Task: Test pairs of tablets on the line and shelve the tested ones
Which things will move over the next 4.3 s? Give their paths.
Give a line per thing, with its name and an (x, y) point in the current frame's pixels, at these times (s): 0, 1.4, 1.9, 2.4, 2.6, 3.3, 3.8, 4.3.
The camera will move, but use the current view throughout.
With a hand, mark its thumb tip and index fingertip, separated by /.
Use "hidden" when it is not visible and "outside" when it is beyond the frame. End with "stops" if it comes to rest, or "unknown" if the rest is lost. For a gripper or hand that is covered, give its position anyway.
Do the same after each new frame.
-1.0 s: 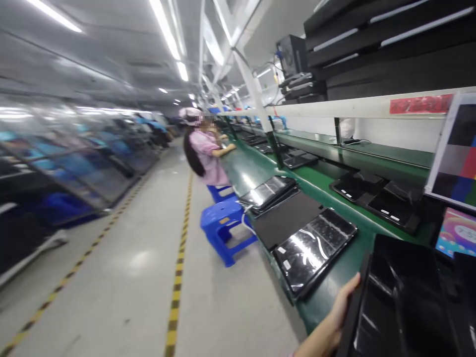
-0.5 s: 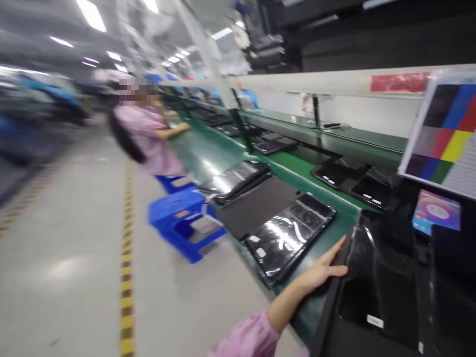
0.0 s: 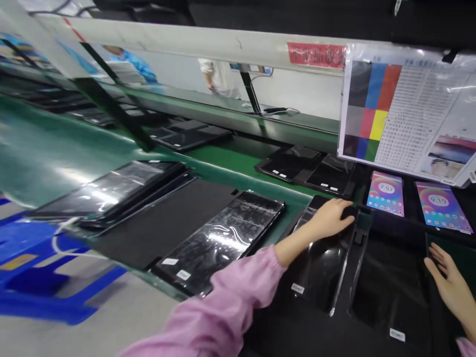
black tablet with protective film: (390, 283) hidden hidden hidden (404, 265) stops
black foam tray: (344, 302) (364, 311) stops
left hand: (350, 217)/(351, 205) (359, 222)/(357, 206) (311, 229)/(309, 216) (310, 263)/(306, 216) (310, 227)/(303, 212) (309, 296)/(302, 235) (312, 280)/(329, 263) (331, 318)/(338, 316)

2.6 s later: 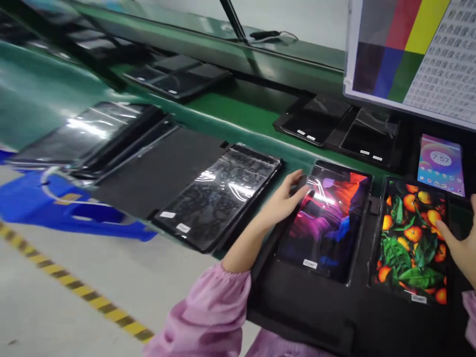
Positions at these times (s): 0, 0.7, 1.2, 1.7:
left hand: (309, 188)/(302, 170) (309, 252)/(300, 196) (311, 243)/(329, 229) (330, 276)/(338, 274)
right hand: (431, 220)/(465, 194) (411, 265)/(423, 222) (445, 278)/(475, 239) (450, 280)/outside

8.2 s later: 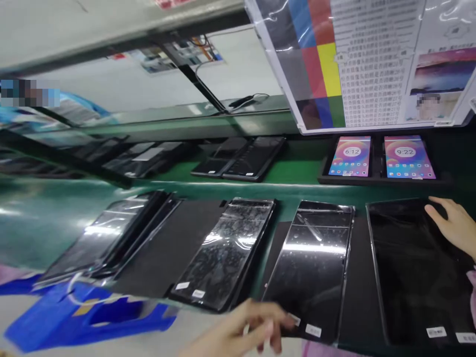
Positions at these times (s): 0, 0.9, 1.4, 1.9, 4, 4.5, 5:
black tablet with two labels: (312, 268) (323, 273) (308, 277) (307, 266) stops
black tablet with two labels: (418, 270) (415, 271) (412, 265) (408, 257) (408, 257) (409, 253) (413, 255)
left hand: (284, 303)/(295, 306) (352, 216)/(350, 196) (308, 222)/(306, 204) (287, 297)/(275, 253) (299, 311)/(271, 255) (292, 315)/(265, 259) (292, 328)/(267, 265)
right hand: (426, 203)/(428, 196) (432, 219)/(433, 213) unknown

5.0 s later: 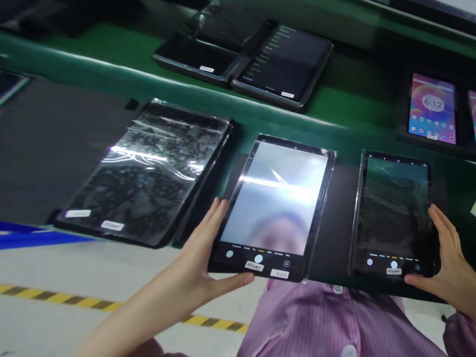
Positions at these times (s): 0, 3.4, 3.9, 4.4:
black tablet with two labels: (274, 208) outside stops
black tablet with two labels: (395, 216) outside stops
black foam sheet: (337, 223) outside stops
black tablet with one label: (208, 42) hidden hidden (295, 56)

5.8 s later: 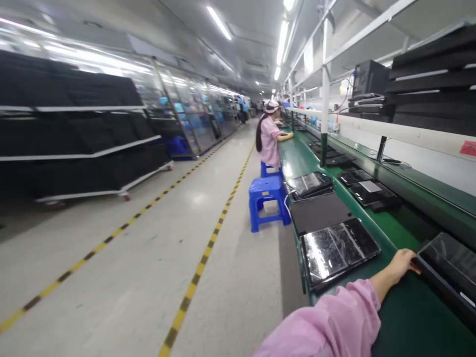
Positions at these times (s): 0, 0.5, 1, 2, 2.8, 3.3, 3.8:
black tablet with one label: (448, 266) (406, 334) outside (417, 346) stops
left hand: (426, 251)/(426, 251) (359, 326)/(366, 321) outside (406, 298)/(403, 272) (390, 304)/(384, 276) (387, 354)/(388, 280) (388, 325)/(393, 293)

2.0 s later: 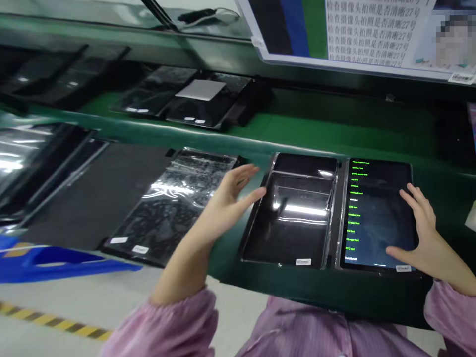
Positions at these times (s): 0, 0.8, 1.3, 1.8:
left hand: (268, 189)/(260, 167) (261, 205)/(252, 185) (276, 237)/(250, 188) (259, 225)/(250, 199)
right hand: (385, 241)/(399, 193) (380, 265)/(381, 204) (395, 219)/(427, 175) (411, 244)/(433, 199)

